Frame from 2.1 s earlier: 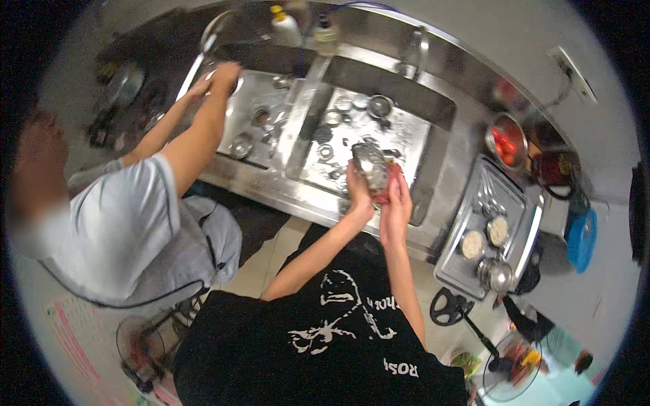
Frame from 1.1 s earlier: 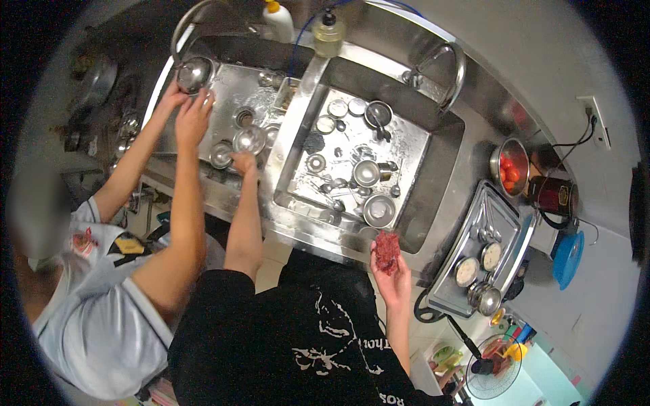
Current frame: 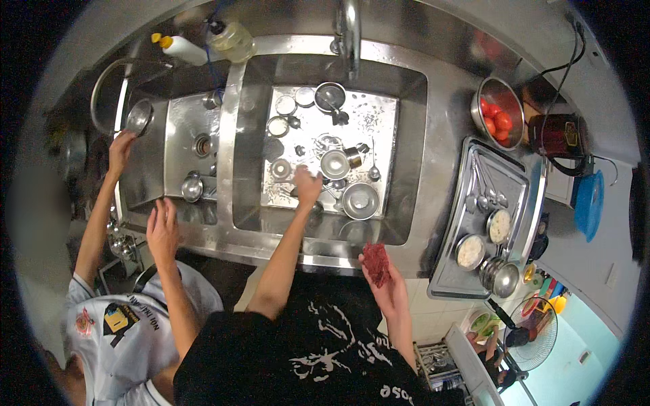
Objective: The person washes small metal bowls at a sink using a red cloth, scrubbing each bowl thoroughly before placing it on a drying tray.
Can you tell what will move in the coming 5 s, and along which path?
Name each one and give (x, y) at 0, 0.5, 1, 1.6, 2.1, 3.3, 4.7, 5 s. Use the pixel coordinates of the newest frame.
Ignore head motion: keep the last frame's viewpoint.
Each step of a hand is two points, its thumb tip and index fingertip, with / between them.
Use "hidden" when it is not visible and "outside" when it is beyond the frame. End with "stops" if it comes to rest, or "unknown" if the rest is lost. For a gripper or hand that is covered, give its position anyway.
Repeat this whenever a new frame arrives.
red cloth: (376, 263) (384, 253) (360, 198) (364, 203) (342, 231) (320, 257) (345, 275) (340, 240)
small steel bowl: (334, 164) (329, 164) (313, 172) (307, 203) (346, 218) (328, 241) (344, 253) (347, 246)
left hand: (317, 173)/(305, 164) (321, 171)/(313, 160) (305, 182)/(301, 173) (290, 200)/(290, 194) (319, 217)/(326, 199) (285, 247)/(301, 213) (318, 244)/(329, 221) (317, 228)/(330, 207)
right hand: (389, 259)/(377, 246) (395, 252)/(387, 238) (364, 198)/(363, 192) (361, 207)/(361, 204) (335, 228)/(340, 218) (312, 264)/(308, 249) (343, 281)/(342, 270) (354, 258)/(343, 246)

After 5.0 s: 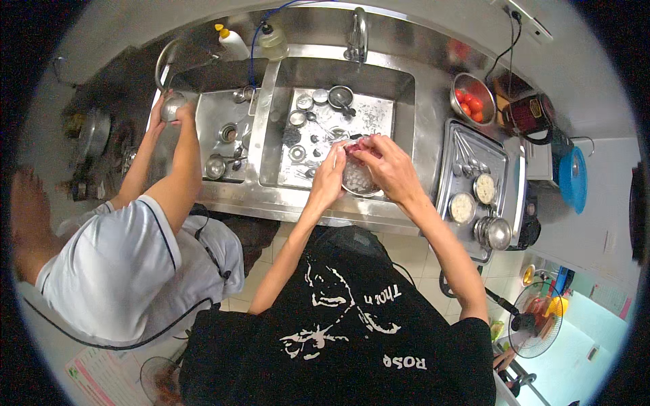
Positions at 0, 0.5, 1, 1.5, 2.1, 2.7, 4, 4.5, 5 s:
red cloth: (357, 148) (378, 150) (351, 133) (374, 153) (358, 154) (347, 151) (383, 212) (382, 204) (386, 219)
small steel bowl: (360, 172) (351, 159) (358, 165) (344, 152) (351, 168) (350, 160) hidden hidden hidden
left hand: (340, 148)/(347, 142) (349, 160)/(339, 149) (352, 165)/(360, 168) (346, 157)/(330, 154) (345, 158)/(355, 154) (335, 154)/(345, 148) (241, 178)/(233, 177) (285, 135)/(279, 135) (341, 113)/(341, 118)
right hand: (367, 164)/(360, 151) (385, 152)/(384, 141) (359, 140)/(347, 130) (364, 158)/(373, 140) (363, 165)/(361, 154) (352, 160)/(347, 149) (391, 214)/(390, 207) (392, 204)/(388, 199) (396, 220)/(392, 216)

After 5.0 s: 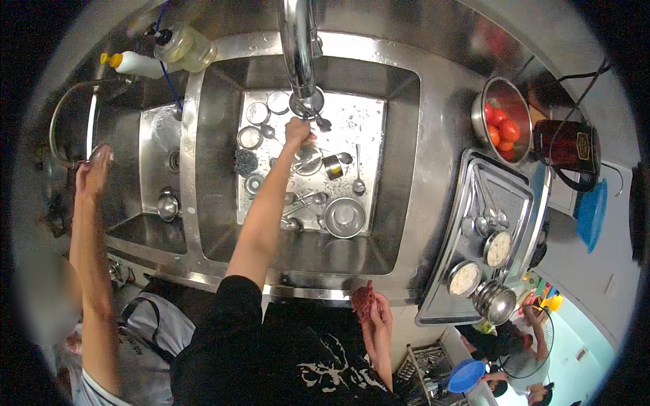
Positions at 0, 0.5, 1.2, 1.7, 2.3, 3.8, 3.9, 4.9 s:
red cloth: (363, 300) (371, 281) (371, 224) (345, 262) (326, 302) (306, 340) (300, 345) (348, 292)
long-handled steel spoon: (308, 132) (279, 131) (303, 268) (316, 289) (292, 298) (286, 306) (285, 308) (174, 185)
left hand: (307, 121)/(308, 129) (280, 142)/(275, 144) (295, 314)/(294, 307) (294, 315)/(296, 310) (274, 316)/(276, 314) (269, 325)/(274, 320) (267, 326)/(273, 321) (178, 196)/(175, 198)
right hand: (375, 304)/(372, 294) (385, 285)/(380, 270) (368, 240)/(373, 227) (354, 275)/(358, 266) (329, 309)/(330, 301) (315, 344)/(311, 342) (307, 348)/(301, 347) (352, 292)/(353, 277)

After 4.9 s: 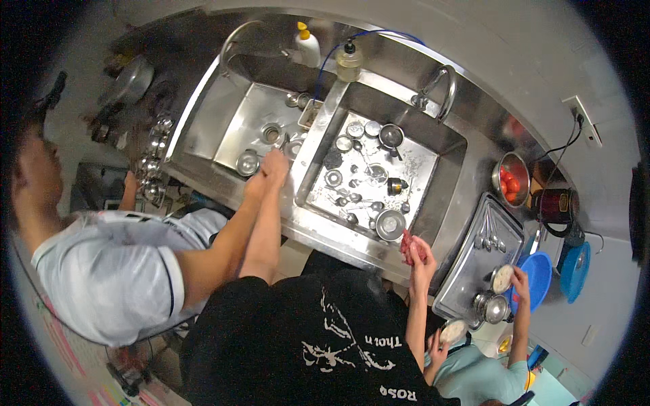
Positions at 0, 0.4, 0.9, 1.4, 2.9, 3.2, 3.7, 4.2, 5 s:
red cloth: (408, 246) (397, 253) (399, 261) (401, 269) (433, 216) (442, 217) (424, 219) (421, 206) (409, 206)
long-handled steel spoon: hidden hidden hidden (382, 160) (409, 221) (407, 206) (408, 233) (403, 232) (393, 227)
left hand: (282, 154)/(276, 155) (282, 154)/(278, 153) (384, 161)/(372, 160) (384, 157)/(385, 161) (402, 226)/(393, 217) (393, 230)/(389, 234) (408, 251)/(403, 259) (399, 256)/(390, 265) (389, 247)/(382, 257)
right hand: (413, 243)/(413, 237) (401, 252)/(401, 247) (404, 261)/(405, 256) (406, 270)/(405, 267) (423, 223)/(426, 206) (457, 228)/(449, 206) (423, 233)/(430, 223) (425, 218)/(428, 208) (416, 213)/(415, 203)

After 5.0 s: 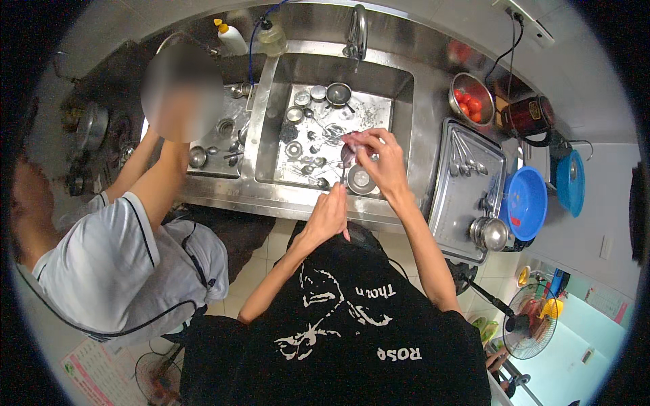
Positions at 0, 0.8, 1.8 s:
red cloth: (353, 142) (345, 176) (336, 151)
long-handled steel spoon: (345, 168) (346, 154) (329, 174)
left hand: (346, 189)/(344, 202) (339, 178)/(345, 196) (315, 183)/(318, 193)
right hand: (362, 148)/(358, 138) (351, 181)/(346, 170) (337, 163)/(331, 154)

